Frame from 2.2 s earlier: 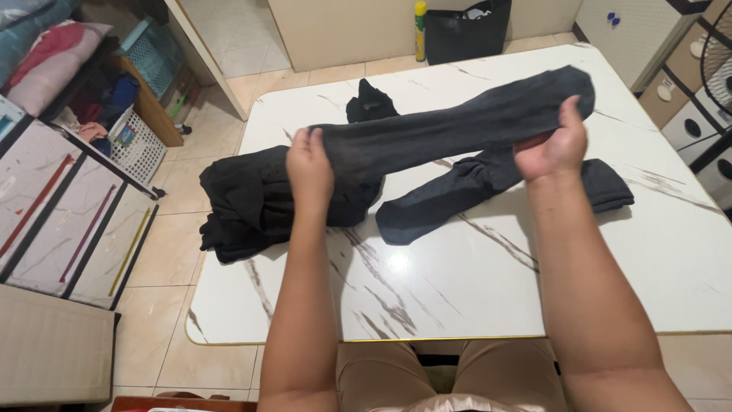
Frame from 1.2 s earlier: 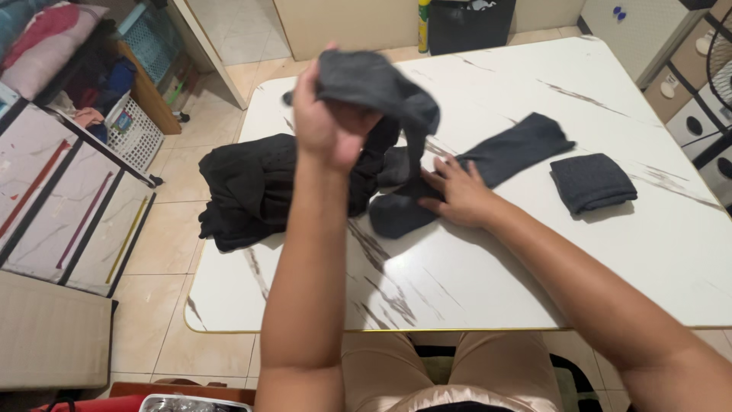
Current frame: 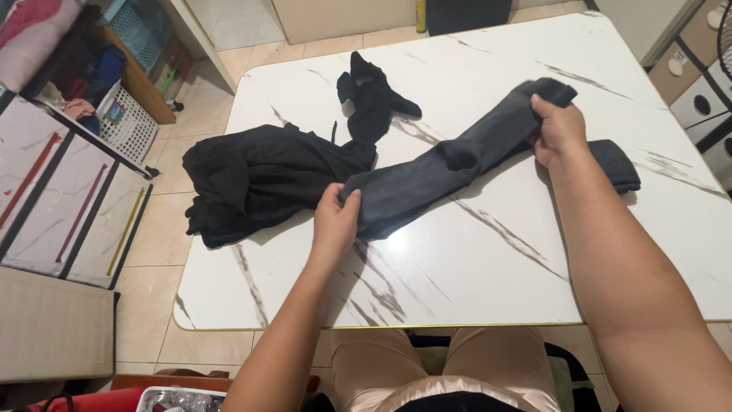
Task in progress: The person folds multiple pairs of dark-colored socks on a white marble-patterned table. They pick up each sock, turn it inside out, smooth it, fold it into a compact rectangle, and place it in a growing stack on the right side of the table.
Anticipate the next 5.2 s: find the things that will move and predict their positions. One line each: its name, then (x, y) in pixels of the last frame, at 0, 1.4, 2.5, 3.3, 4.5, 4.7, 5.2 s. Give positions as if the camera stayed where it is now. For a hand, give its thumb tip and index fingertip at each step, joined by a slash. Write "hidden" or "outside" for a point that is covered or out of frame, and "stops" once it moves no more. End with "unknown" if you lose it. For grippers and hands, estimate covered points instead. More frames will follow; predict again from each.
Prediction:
long dark gray sock: (457, 158) (459, 154) (441, 174) (452, 159) (404, 181) stops
long dark gray sock: (463, 175) (463, 175) (463, 175) (445, 173) (376, 195) stops
left hand: (358, 191)/(359, 195) (438, 189)/(464, 160) (373, 199)/(360, 187) (441, 175)/(447, 150) (357, 201)/(332, 192) (359, 189)/(341, 181) (369, 164)/(362, 155)
right hand: (533, 98)/(533, 93) (460, 136)/(467, 130) (437, 161)/(438, 147) (516, 128)/(529, 115) (404, 179)/(414, 157) (411, 186)/(414, 160) (418, 180)/(416, 174)

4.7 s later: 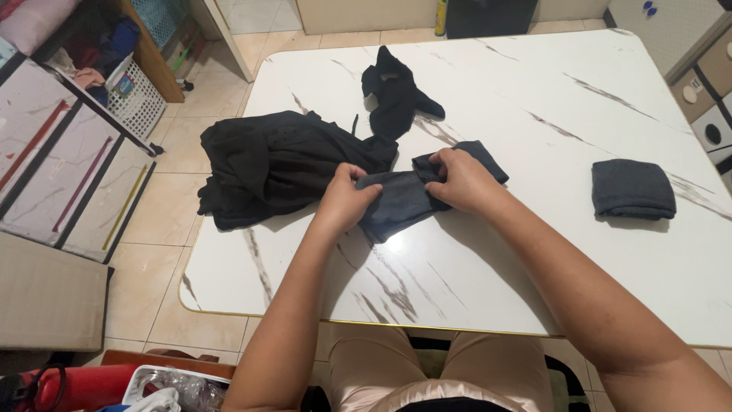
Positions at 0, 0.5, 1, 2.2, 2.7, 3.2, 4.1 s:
long dark gray sock: (426, 183) (427, 179) (436, 177) (445, 176) (452, 176) (459, 173) (466, 168)
long dark gray sock: (430, 191) (434, 188) (444, 184) (451, 179) (456, 179) (461, 176) (477, 173)
left hand: (379, 185)/(361, 176) (392, 161)/(384, 152) (414, 151)/(416, 145) (428, 177)/(431, 172) (440, 175)/(435, 173) (451, 171)/(443, 174) (453, 191)/(456, 184)
right hand: (430, 186)/(436, 161) (439, 182)/(438, 174) (442, 189)/(431, 178) (450, 183)/(436, 169) (466, 165)/(461, 163) (461, 156)/(462, 153) (462, 126)/(462, 129)

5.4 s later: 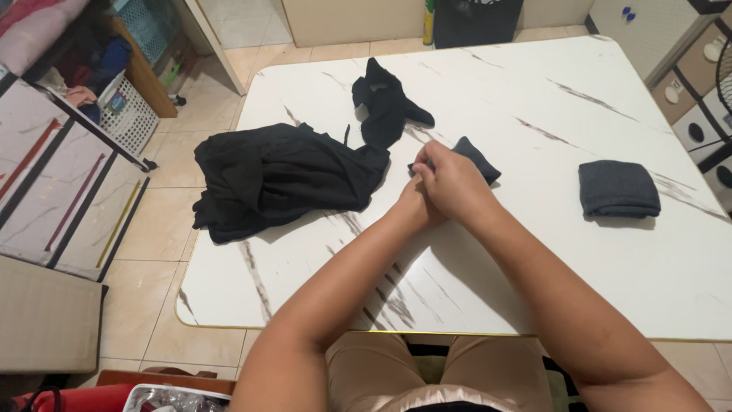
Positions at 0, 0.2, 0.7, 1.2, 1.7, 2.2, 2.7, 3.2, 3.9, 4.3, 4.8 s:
long dark gray sock: (471, 162) (476, 160) (469, 160) (460, 152) (452, 146) (456, 147) (462, 146) (470, 156) (473, 150) (480, 168) (607, 101)
long dark gray sock: (475, 166) (480, 163) (472, 164) (460, 155) (454, 148) (458, 149) (464, 149) (469, 159) (473, 153) (479, 171) (607, 105)
left hand: (456, 193)/(460, 176) (459, 191)/(465, 175) (474, 168)/(472, 156) (473, 173)/(474, 165) (456, 165)/(458, 164) (468, 186)/(462, 180) (479, 157)/(484, 148) (452, 137)/(476, 140) (459, 139)/(457, 132) (465, 147)/(461, 141) (444, 149)/(441, 144)
right hand: (416, 167)/(422, 164) (416, 178)/(421, 173) (496, 144)/(495, 146) (468, 185)/(478, 172) (470, 173)/(474, 166) (471, 202)/(479, 202) (501, 136)/(496, 133) (484, 124)/(487, 131) (487, 140)/(492, 130) (509, 137)/(516, 120) (622, 97)/(641, 92)

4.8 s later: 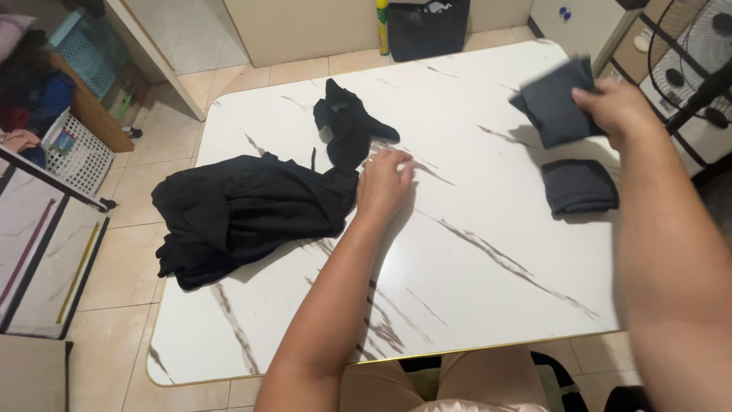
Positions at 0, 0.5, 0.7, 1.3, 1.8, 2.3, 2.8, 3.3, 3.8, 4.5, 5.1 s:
long dark gray sock: (558, 104) (573, 133) stops
long dark gray sock: (558, 108) (573, 136) stops
short black sock: (357, 117) (357, 117) (363, 148) (391, 159) (413, 146) (414, 162) (415, 162) (440, 157) (437, 169) (433, 168) (423, 150)
short black sock: (344, 141) (321, 122) (346, 114) (331, 152) (344, 147) stops
left hand: (410, 167)/(406, 162) (327, 131)/(320, 125) (344, 119)/(340, 111) (317, 132)/(305, 121) (433, 167)/(424, 147) (405, 146)/(389, 133) (419, 153)/(409, 132) (411, 173)/(410, 152) (428, 169)/(419, 168) (426, 170)/(421, 153) (426, 170)/(421, 153)
right hand: (571, 97)/(587, 90) (486, 117)/(494, 93) (406, 177)/(423, 118) (434, 155)/(423, 157) (451, 141)/(433, 125) (423, 178)/(426, 152) (427, 183)/(424, 170) (473, 142)/(455, 139) (450, 157)/(459, 156) (440, 165)/(434, 154) (440, 162)/(445, 166)

